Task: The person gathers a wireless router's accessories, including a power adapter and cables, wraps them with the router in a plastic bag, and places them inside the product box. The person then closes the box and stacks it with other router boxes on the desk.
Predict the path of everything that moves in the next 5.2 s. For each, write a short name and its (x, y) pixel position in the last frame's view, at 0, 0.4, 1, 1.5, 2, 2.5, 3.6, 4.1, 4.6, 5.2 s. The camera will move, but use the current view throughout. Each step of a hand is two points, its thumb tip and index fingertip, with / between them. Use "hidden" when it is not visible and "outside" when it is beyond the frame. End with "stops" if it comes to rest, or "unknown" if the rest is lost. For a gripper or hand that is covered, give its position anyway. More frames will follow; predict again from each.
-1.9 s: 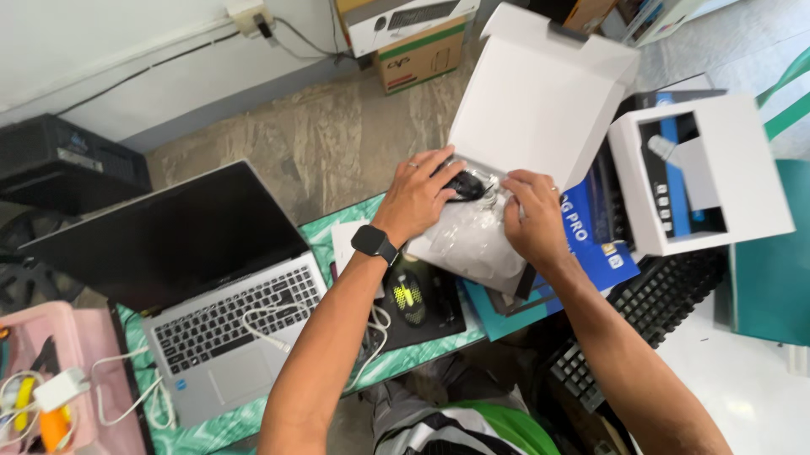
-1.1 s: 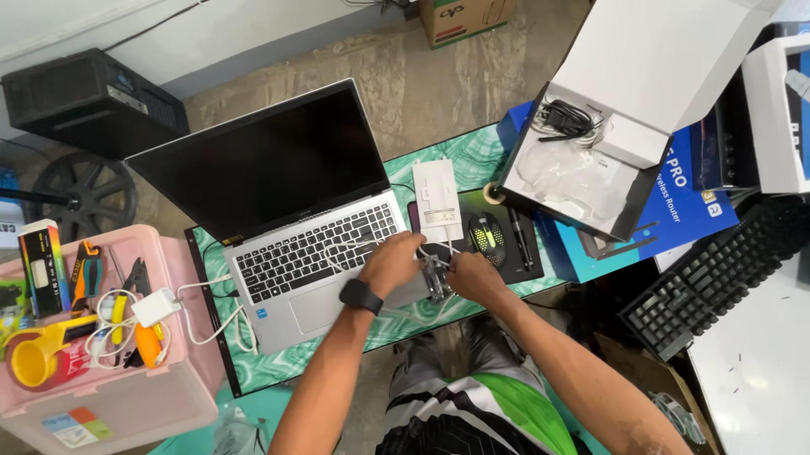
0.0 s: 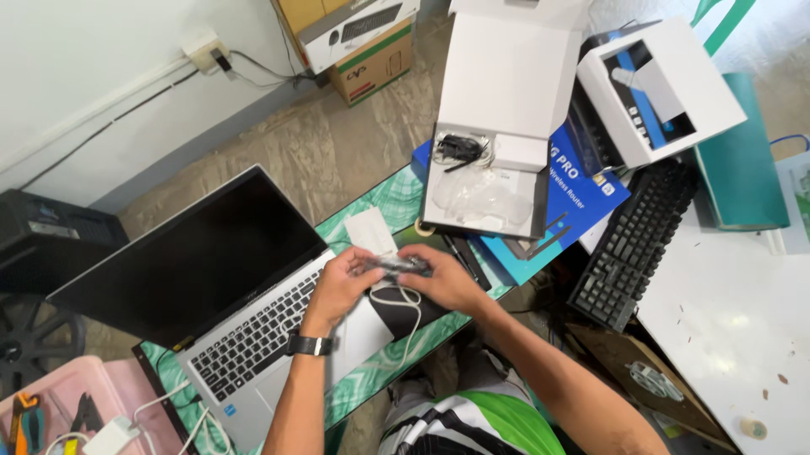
translucent plastic bag: (478, 200) (478, 200) (478, 200) (478, 200) (478, 200) (478, 200) (479, 192) (468, 191) (378, 249) (387, 270)
dark accessories in clear wrapper: (395, 265) (470, 205) (496, 150) (464, 141) (449, 140) (465, 139) stops
white router end cap: hidden hidden hidden hidden hidden hidden hidden (481, 206) (390, 274) (385, 295)
small clear plastic packet: hidden hidden hidden hidden hidden hidden (419, 171) (352, 242) (348, 275) (349, 280)
left hand: (380, 274)/(376, 262) (460, 212)/(461, 193) (501, 140)/(499, 126) (475, 158)/(470, 124) (468, 156)/(468, 130) (465, 159)/(463, 126) (430, 174)/(424, 149) (351, 240)/(347, 220) (362, 275)/(343, 264) (366, 281)/(341, 259)
right hand: (402, 281)/(400, 257) (484, 214)/(480, 200) (516, 150)/(518, 131) (486, 133)/(480, 128) (480, 136)/(473, 133) (546, 120)/(544, 108) (504, 206)/(505, 199) (501, 199)/(500, 188) (405, 277)/(411, 265) (411, 280)/(414, 267)

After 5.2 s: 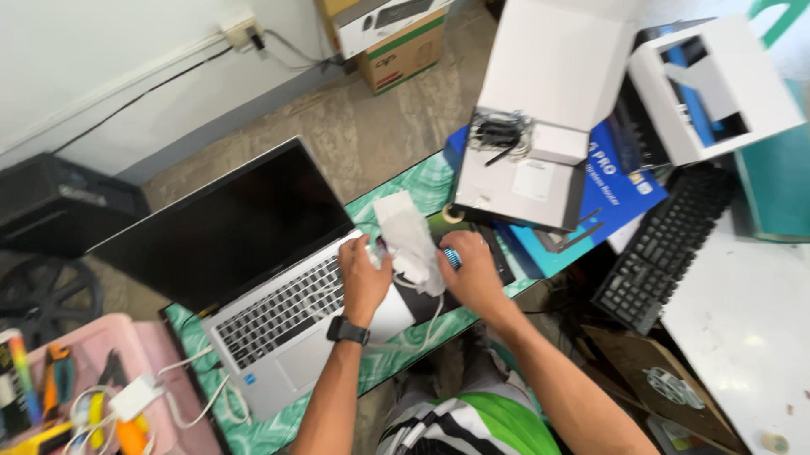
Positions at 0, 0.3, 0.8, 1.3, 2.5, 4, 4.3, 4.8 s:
translucent plastic bag: (411, 246) (434, 263) (442, 267) stops
white cardboard box insert: (713, 88) (713, 88) (713, 88) (720, 59) (558, 134) (531, 165) stops
left hand: (391, 255)/(368, 232) (435, 212)/(426, 194) (523, 158)/(527, 149) (508, 124)/(509, 118) (510, 87)/(507, 90) (489, 164)/(484, 144) (499, 165)/(496, 106) (501, 152)/(511, 101)
right hand: (438, 256)/(442, 243) (605, 173)/(623, 160) (668, 156)/(743, 116) (717, 142)/(733, 135) (630, 152)/(644, 120) (576, 219)/(586, 188) (568, 216)/(596, 168) (577, 184)/(600, 149)

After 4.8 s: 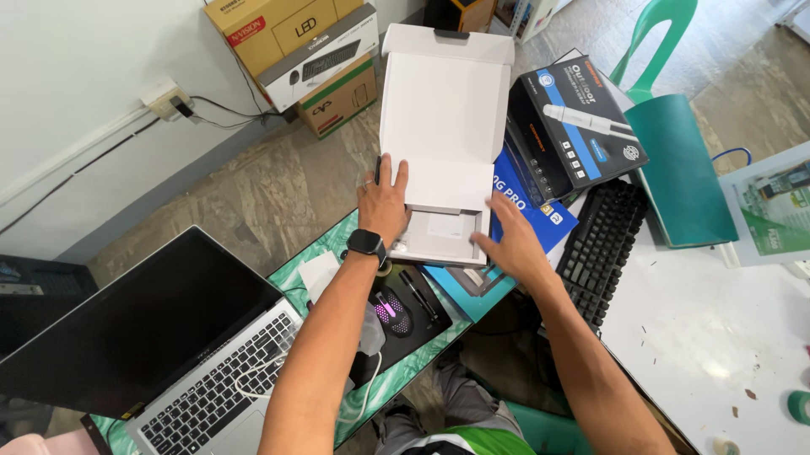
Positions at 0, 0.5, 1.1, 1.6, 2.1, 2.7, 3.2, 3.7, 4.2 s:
translucent plastic bag: (371, 332) (371, 332) (371, 332) (371, 332) (371, 332) (371, 332) (371, 332) (371, 332) (343, 312)
left hand: (405, 207)/(403, 160) (403, 213)/(401, 158) (425, 211)/(412, 163) (435, 207)/(408, 153) (432, 210)/(399, 156) (406, 195)/(404, 173) (401, 211)/(401, 173) (396, 206)/(402, 171) (314, 270)/(317, 255)
right hand: (473, 236)/(490, 198) (475, 220)/(481, 184) (490, 177)/(492, 172) (495, 178)/(493, 165) (479, 183)/(476, 172) (454, 195)/(468, 178) (441, 210)/(432, 189) (444, 217)/(431, 191) (383, 278)/(379, 273)

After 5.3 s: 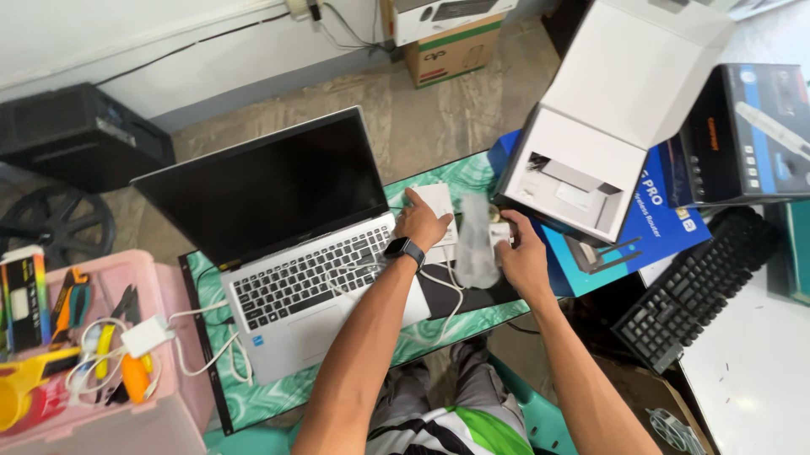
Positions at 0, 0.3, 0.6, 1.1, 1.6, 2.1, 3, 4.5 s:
white wireless router: (434, 212) (441, 206) (436, 196) (413, 193) (414, 188) (404, 162) (401, 172) (419, 171)
translucent plastic bag: (475, 243) (490, 233) (454, 255) stops
white router end cap: (500, 234) (504, 257) (482, 258) (448, 249) (441, 251) (451, 238) (476, 226) (489, 197)
left hand: (453, 215)/(402, 184) (458, 215)/(408, 174) (447, 198)/(412, 175) (416, 174)/(382, 174) (416, 168)/(381, 169) (403, 143)/(358, 132) (385, 169)/(370, 153) (403, 169)/(386, 153)
right hand: (503, 244)/(506, 218) (504, 253)/(492, 239) (484, 250)/(466, 235) (453, 248)/(442, 217) (445, 249)/(444, 210) (455, 235)/(463, 207) (492, 222)/(480, 194) (484, 207)/(493, 171)

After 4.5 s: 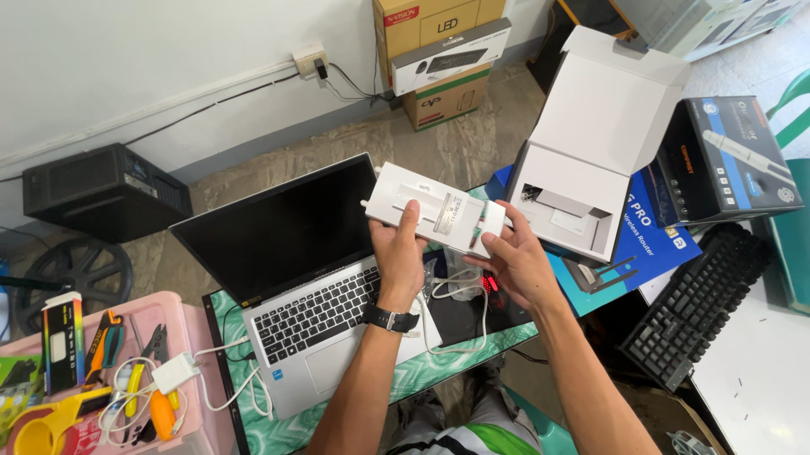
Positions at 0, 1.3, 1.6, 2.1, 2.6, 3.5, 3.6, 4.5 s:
white wireless router: (427, 207) (467, 223) (466, 225) (468, 225) (471, 227) (541, 214) (547, 219) (584, 173)
translucent plastic bag: (461, 272) (461, 272) (461, 272) (461, 272) (461, 272) (463, 249) (463, 248) (533, 219)
white router end cap: (490, 227) (536, 222) (529, 223) (530, 223) (519, 224) hidden hidden hidden
left hand: (412, 207)/(396, 194) (464, 262)/(464, 195) (463, 267)/(461, 200) (463, 263)/(462, 199) (471, 266)/(467, 202) (443, 212)/(428, 198) (433, 208)/(425, 202) (483, 235)/(495, 228)
right hand: (486, 237)/(492, 205) (537, 223)/(531, 188) (526, 226)/(524, 188) (528, 228)/(525, 186) (514, 223)/(517, 186) (576, 232)/(559, 219) (576, 241)/(558, 224) (576, 206)/(566, 171)

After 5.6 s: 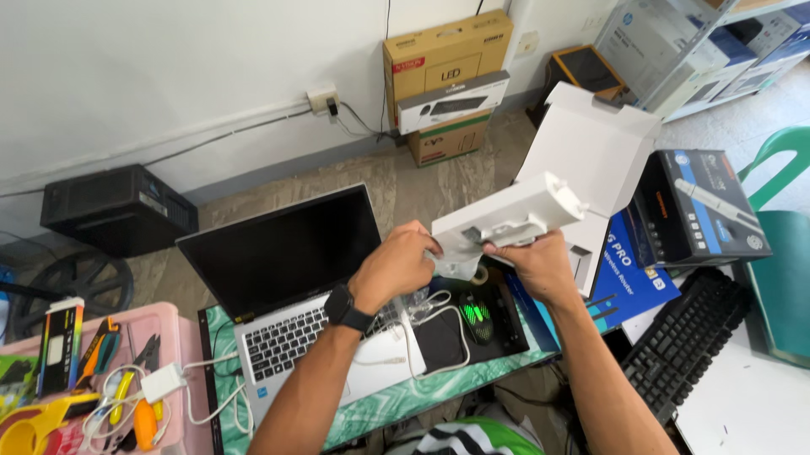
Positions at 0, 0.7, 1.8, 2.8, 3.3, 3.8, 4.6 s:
white wireless router: (506, 220) (527, 216) (487, 216) (481, 235) (412, 228) (405, 229) (446, 254)
translucent plastic bag: (453, 264) (456, 292) (427, 305) (430, 322) (419, 350) (410, 336) (418, 328)
left hand: (427, 260)/(442, 254) (453, 239)/(459, 233) (449, 253)/(430, 205) (429, 276)/(423, 235) (393, 262)/(404, 230) (386, 257)/(394, 220) (418, 282)/(417, 263)
right hand: (486, 250)/(493, 235) (507, 252)/(509, 221) (482, 242)/(475, 216) (474, 269)/(476, 227) (458, 284)/(450, 264) (446, 283)/(447, 279) (452, 252)/(480, 196)

